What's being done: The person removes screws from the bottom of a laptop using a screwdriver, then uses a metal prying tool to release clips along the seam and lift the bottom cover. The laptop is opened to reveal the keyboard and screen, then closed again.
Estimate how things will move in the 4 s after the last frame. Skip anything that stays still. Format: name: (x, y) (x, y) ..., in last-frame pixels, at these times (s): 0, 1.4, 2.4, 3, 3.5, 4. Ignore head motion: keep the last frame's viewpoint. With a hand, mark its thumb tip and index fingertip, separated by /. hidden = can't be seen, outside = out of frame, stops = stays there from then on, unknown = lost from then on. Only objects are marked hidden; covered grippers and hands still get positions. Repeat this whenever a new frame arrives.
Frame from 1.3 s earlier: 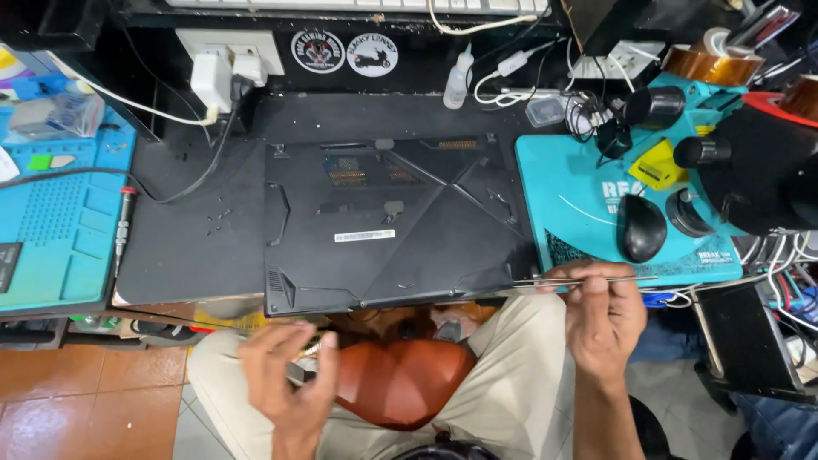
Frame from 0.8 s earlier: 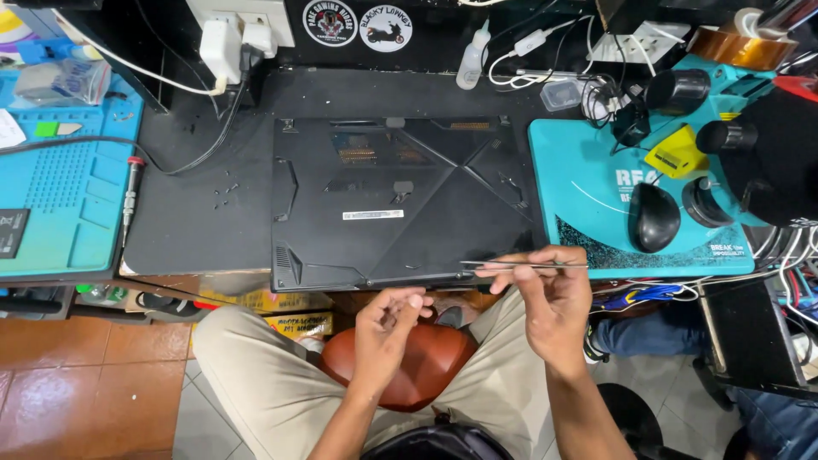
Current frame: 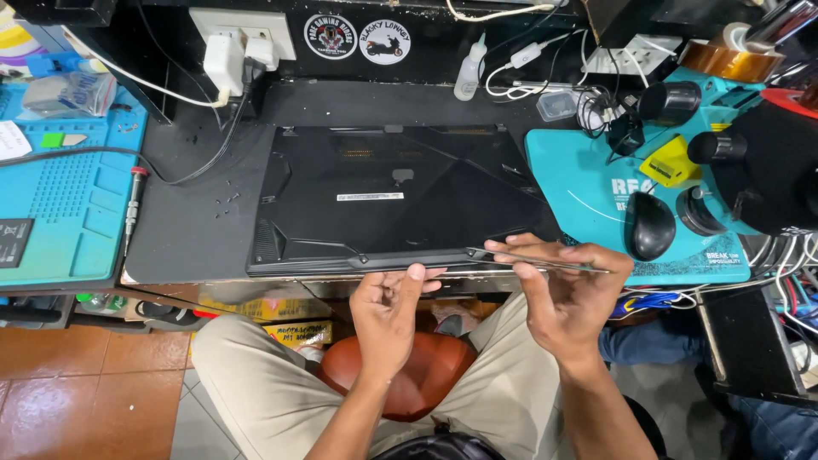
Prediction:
black laptop: (403, 198) (404, 191) (403, 192) (400, 187) (403, 199) (395, 227)
metal tweezers: (547, 263) (582, 258) (581, 263) (551, 280) (530, 314) (579, 335)
left hand: (418, 268)/(418, 288) (422, 254)/(425, 262) (423, 253)/(427, 261) (425, 258)/(428, 268) (400, 260)/(438, 298) (384, 295)/(417, 333)
right hand: (520, 261)/(569, 261) (550, 254)/(577, 252) (546, 259)/(575, 259) (514, 275)/(544, 266) (493, 296)/(519, 304) (560, 323)/(542, 325)

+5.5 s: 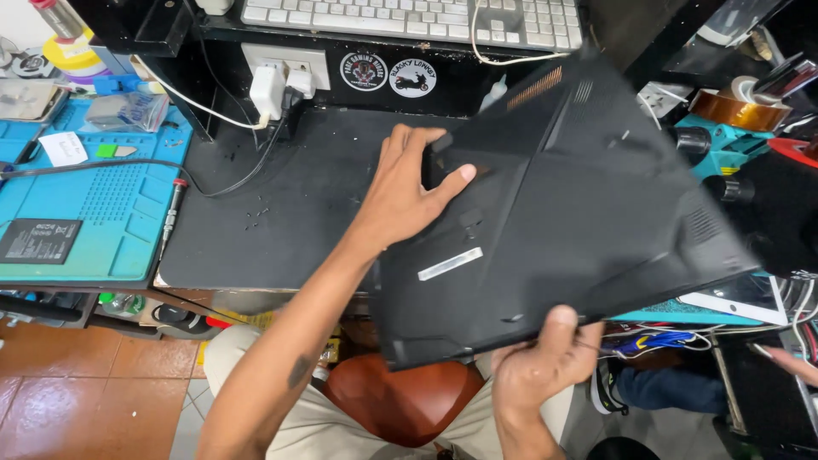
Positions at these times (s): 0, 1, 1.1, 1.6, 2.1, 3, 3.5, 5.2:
black laptop: (543, 224) (571, 168) (596, 165) (488, 141) (506, 116) (498, 122) (497, 140) (487, 153)
metal tweezers: (588, 345) hidden hidden (697, 296) (654, 257) (633, 311) (624, 387) (569, 390)
left hand: (468, 173)/(445, 137) (592, 338)/(620, 217) (593, 315)/(606, 212) (259, 132)/(225, 22) (381, 286)/(354, 197) (454, 306)/(472, 193) (528, 296)/(536, 185) (503, 299)/(516, 190)
right hand: (566, 310)/(579, 276) (587, 319)/(558, 318) (624, 310)/(594, 294) (724, 239)/(680, 275) (680, 200)/(643, 227) (647, 317)/(584, 278) (610, 402)/(624, 360) (560, 369)/(573, 357)

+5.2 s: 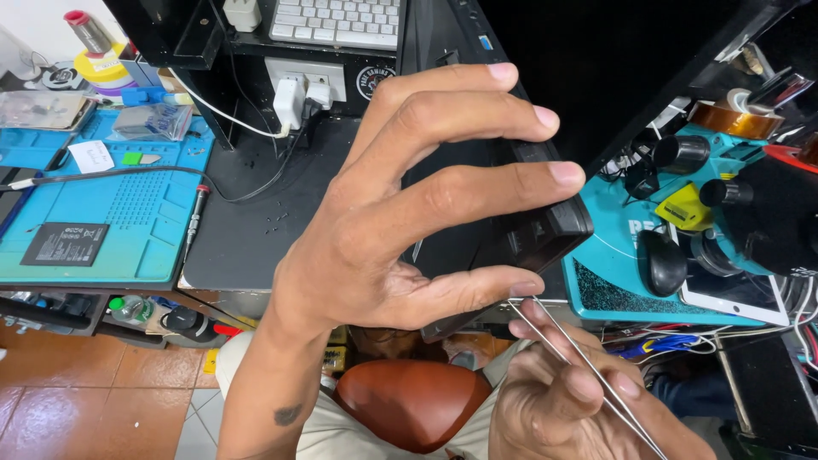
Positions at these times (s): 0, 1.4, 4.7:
black laptop: (530, 147) (540, 153) (472, 182)
metal tweezers: (588, 377) (541, 389) hidden
left hand: (543, 275)/(557, 178) (557, 271)/(574, 195) (526, 263)/(522, 143)
right hand: (580, 356)/(590, 346) (553, 336)/(539, 349) unknown

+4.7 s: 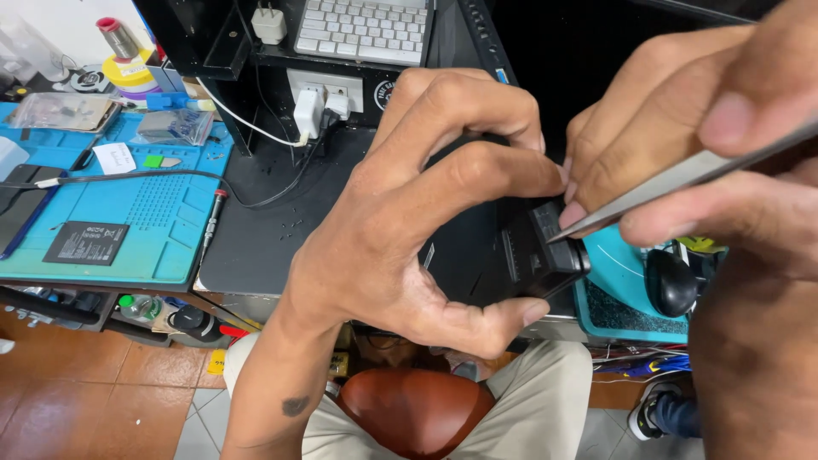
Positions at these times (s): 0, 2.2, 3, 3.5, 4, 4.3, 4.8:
black laptop: (498, 217) (506, 226) (505, 230) (561, 195) (579, 186) (591, 188) (586, 197)
metal tweezers: hidden hidden hidden hidden (770, 392) (705, 427) (638, 431)
left hand: (550, 299)/(548, 183) (566, 302)/(559, 213) (566, 295)/(562, 204) (570, 315)/(561, 228) (573, 302)/(565, 232) (586, 307)/(572, 234) (588, 315)/(567, 238)

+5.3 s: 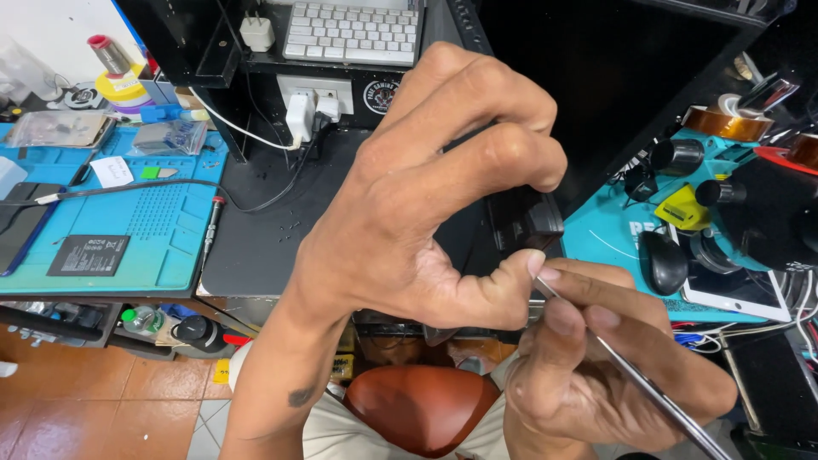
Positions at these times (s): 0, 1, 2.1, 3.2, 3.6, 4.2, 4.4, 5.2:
black laptop: (543, 153) (538, 153) (537, 159) (508, 157) (495, 156) (496, 146) (498, 139) (502, 98)
metal tweezers: (626, 367) (561, 418) (545, 415) (633, 369) (602, 385) (714, 136) (690, 79) outside
left hand: (545, 245)/(537, 189) (544, 242)/(537, 197) (500, 232)/(549, 203) (532, 263)/(527, 203) (530, 255)/(529, 200) (502, 280)/(470, 202) (504, 275)/(472, 208) (540, 268)/(547, 188)
right hand: (563, 296)/(615, 332) (541, 290)/(560, 319) (549, 258)/(560, 296) (575, 261)/(604, 285) (546, 330)/(551, 319) (690, 142)/(702, 116) (634, 85)/(648, 63) (508, 2)/(510, 7)

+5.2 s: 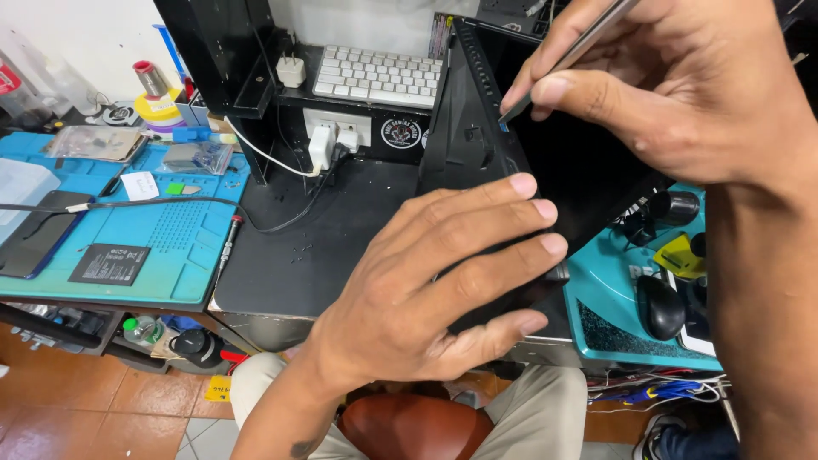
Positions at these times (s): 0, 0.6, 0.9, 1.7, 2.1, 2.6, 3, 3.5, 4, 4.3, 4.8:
black laptop: (518, 166) (509, 160) (516, 160) (523, 183) (520, 202) (517, 204) stops
metal tweezers: (575, 51) (559, 48) (553, 43) (525, 48) (536, 50) (544, 51) (674, 68) (659, 73) (597, 73) (590, 78) (577, 72)
left hand: (545, 314)/(553, 245) (540, 304)/(561, 257) (547, 304)/(565, 267) (549, 293)/(527, 219) (470, 168)/(498, 138) (451, 169)/(503, 137) (444, 170)/(503, 136) (451, 156)/(505, 129) stops
right hand: (525, 83)/(527, 87) (534, 91)/(530, 89) (519, 94)/(521, 87) (506, 90)/(512, 88) (510, 88)/(513, 80) (511, 86)/(521, 75) (576, 99)/(591, 92) (545, 120)/(565, 100) (545, 97)/(573, 81) (549, 97)/(570, 98) (549, 95)/(551, 111)

